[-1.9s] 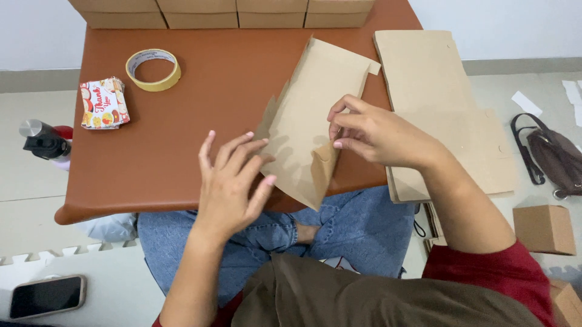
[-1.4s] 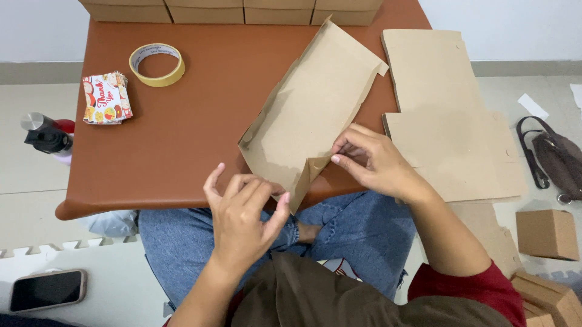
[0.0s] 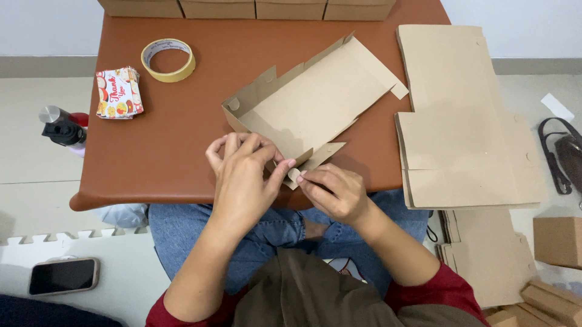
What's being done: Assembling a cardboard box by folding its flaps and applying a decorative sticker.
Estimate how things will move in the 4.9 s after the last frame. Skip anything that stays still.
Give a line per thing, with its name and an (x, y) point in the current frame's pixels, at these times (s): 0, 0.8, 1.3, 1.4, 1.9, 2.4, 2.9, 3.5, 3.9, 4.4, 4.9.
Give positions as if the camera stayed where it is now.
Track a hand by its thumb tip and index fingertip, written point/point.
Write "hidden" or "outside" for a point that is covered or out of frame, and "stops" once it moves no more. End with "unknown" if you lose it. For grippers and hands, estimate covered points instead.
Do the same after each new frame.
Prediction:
brown cardboard box with hinged lid: (311, 109) (310, 108) (308, 105) (307, 104) (306, 106) (294, 107) (292, 114) (286, 120) (285, 116) stops
left hand: (289, 165)/(280, 168) (295, 167)/(286, 171) (287, 194)/(282, 168) (289, 188)/(280, 171) (275, 179)/(271, 180) (305, 162)/(307, 144) (288, 166)/(290, 171) (288, 168)/(289, 176) (288, 172)/(289, 176) (284, 168)/(287, 178) (282, 164)/(280, 173)
right hand: (298, 178)/(301, 185) (296, 172)/(303, 182) (290, 172)/(296, 174) (292, 171)/(297, 170) (282, 172)/(283, 166) (341, 139)/(335, 128) (326, 136)/(326, 139) (297, 153)/(298, 151) (292, 153)/(293, 154) (291, 159)/(289, 159) (287, 166)/(287, 160)

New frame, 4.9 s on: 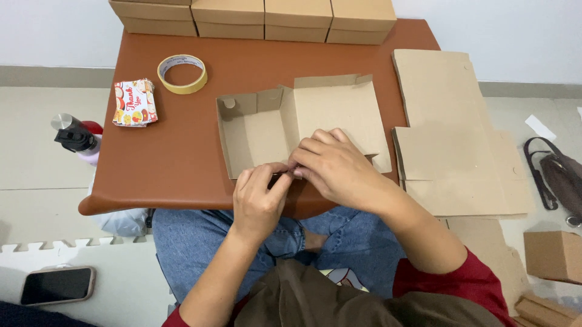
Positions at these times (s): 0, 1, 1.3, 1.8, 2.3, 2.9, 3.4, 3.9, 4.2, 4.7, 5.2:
brown cardboard box with hinged lid: (296, 125) (298, 122) (300, 110) (288, 111) (282, 116) (281, 130) (286, 119) stops
left hand: (289, 172)/(288, 180) (289, 171)/(287, 172) (231, 172)/(246, 162) (292, 206)/(315, 198) (250, 148)/(246, 148) (262, 161)/(261, 158) (295, 164)/(295, 168) (292, 167)/(291, 168) (292, 167)/(289, 167) (295, 166)/(302, 152) (284, 186)/(302, 154)
right hand: (295, 173)/(295, 168) (300, 162)/(296, 164) (324, 145)/(321, 138) (332, 184)/(319, 163) (314, 192)/(309, 189) (340, 188)/(336, 187) (299, 182)/(301, 178) (292, 186)/(294, 193) (294, 182)/(296, 192) (303, 169)/(305, 177) (301, 175)/(304, 182)

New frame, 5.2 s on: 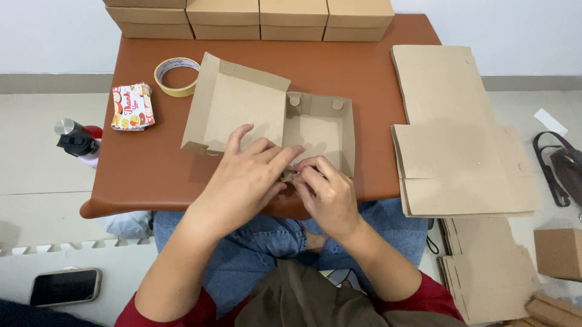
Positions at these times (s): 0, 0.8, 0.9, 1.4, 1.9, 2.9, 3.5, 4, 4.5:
brown cardboard box with hinged lid: (276, 120) (281, 124) (280, 124) (285, 132) (281, 136) (281, 137) (319, 150) (339, 138) (334, 129)
left hand: (279, 187)/(295, 154) (233, 181)/(214, 148) (221, 179)/(219, 159) (250, 186)/(246, 184) (267, 189)/(260, 184) (284, 205)/(267, 202) (281, 218)/(292, 148) (352, 188)/(347, 182) (344, 175)/(347, 176)
right hand: (296, 175)/(299, 182) (307, 167)/(305, 170) (307, 168)/(306, 171) (278, 179)/(277, 180) (279, 194)/(279, 193) (283, 201)/(291, 198) (396, 141)/(388, 148) (356, 195)/(359, 170) (365, 165)/(382, 154)

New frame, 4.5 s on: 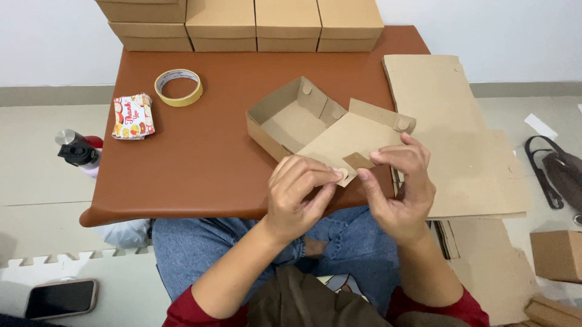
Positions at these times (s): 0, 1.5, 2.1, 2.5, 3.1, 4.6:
brown cardboard box with hinged lid: (327, 134) (320, 130) (307, 126) (308, 125) (300, 111) (299, 109)
stack of Thank You stickers: (133, 116) (133, 116) (133, 116) (133, 116) (133, 116) (135, 139)
left hand: (338, 178)/(340, 179) (332, 183)/(332, 174) (337, 176)/(332, 163) (291, 189)/(272, 168) (298, 180)/(300, 169) (154, 154)/(115, 135)
right hand: (358, 168)/(373, 157) (346, 187)/(339, 166) (353, 172)/(350, 170) (402, 130)/(381, 133) (320, 198)/(316, 171) (224, 228)/(217, 206)

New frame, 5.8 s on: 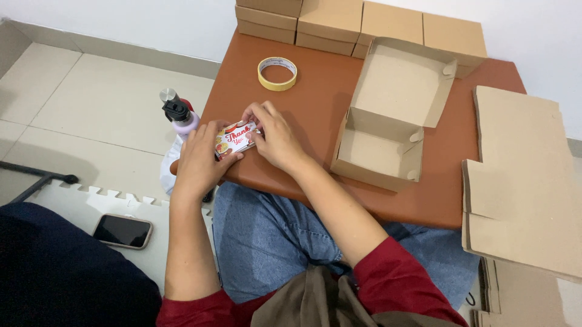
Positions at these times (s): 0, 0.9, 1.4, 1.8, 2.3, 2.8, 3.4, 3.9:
single Thank You sticker: (236, 137) (238, 135) (237, 134) (253, 119) (368, 153) (375, 151) (388, 153) (388, 153)
left hand: (240, 158)/(228, 125) (242, 158)/(227, 121) (241, 157)/(217, 128) (250, 161)/(217, 120) (335, 145)/(332, 120) (351, 140)/(357, 139) (369, 92)/(346, 76) (350, 105)/(344, 106)
right hand: (248, 136)/(244, 121) (249, 126)/(248, 114) (254, 122)/(252, 117) (273, 109)/(271, 92) (384, 157)/(381, 142) (386, 152)/(385, 148) (450, 103)/(464, 97) (440, 122)/(441, 125)

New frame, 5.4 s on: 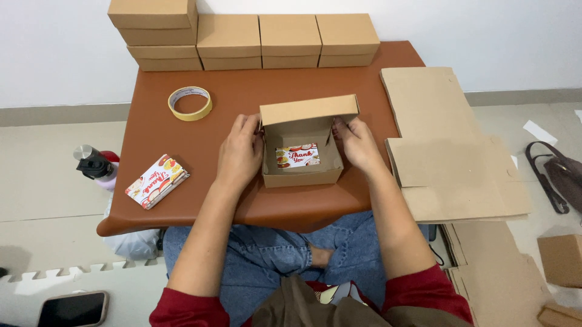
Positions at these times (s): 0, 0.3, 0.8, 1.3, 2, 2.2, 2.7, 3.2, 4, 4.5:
left hand: (256, 140)/(263, 121) (251, 150)/(260, 112) (255, 183)/(248, 137) (265, 177)/(268, 154) (270, 177)/(270, 163) (272, 178)/(270, 165) (270, 179)/(271, 168) (276, 179)/(276, 166) (310, 171)/(313, 151) (315, 169)/(320, 154)
right hand: (339, 122)/(327, 127) (354, 144)/(334, 108) (334, 176)/(332, 136) (334, 170)/(327, 151) (336, 173)/(335, 155) (336, 173)/(335, 157) (338, 170)/(341, 160) (343, 164)/(347, 150) (330, 175)/(337, 169) (334, 174)/(338, 175)

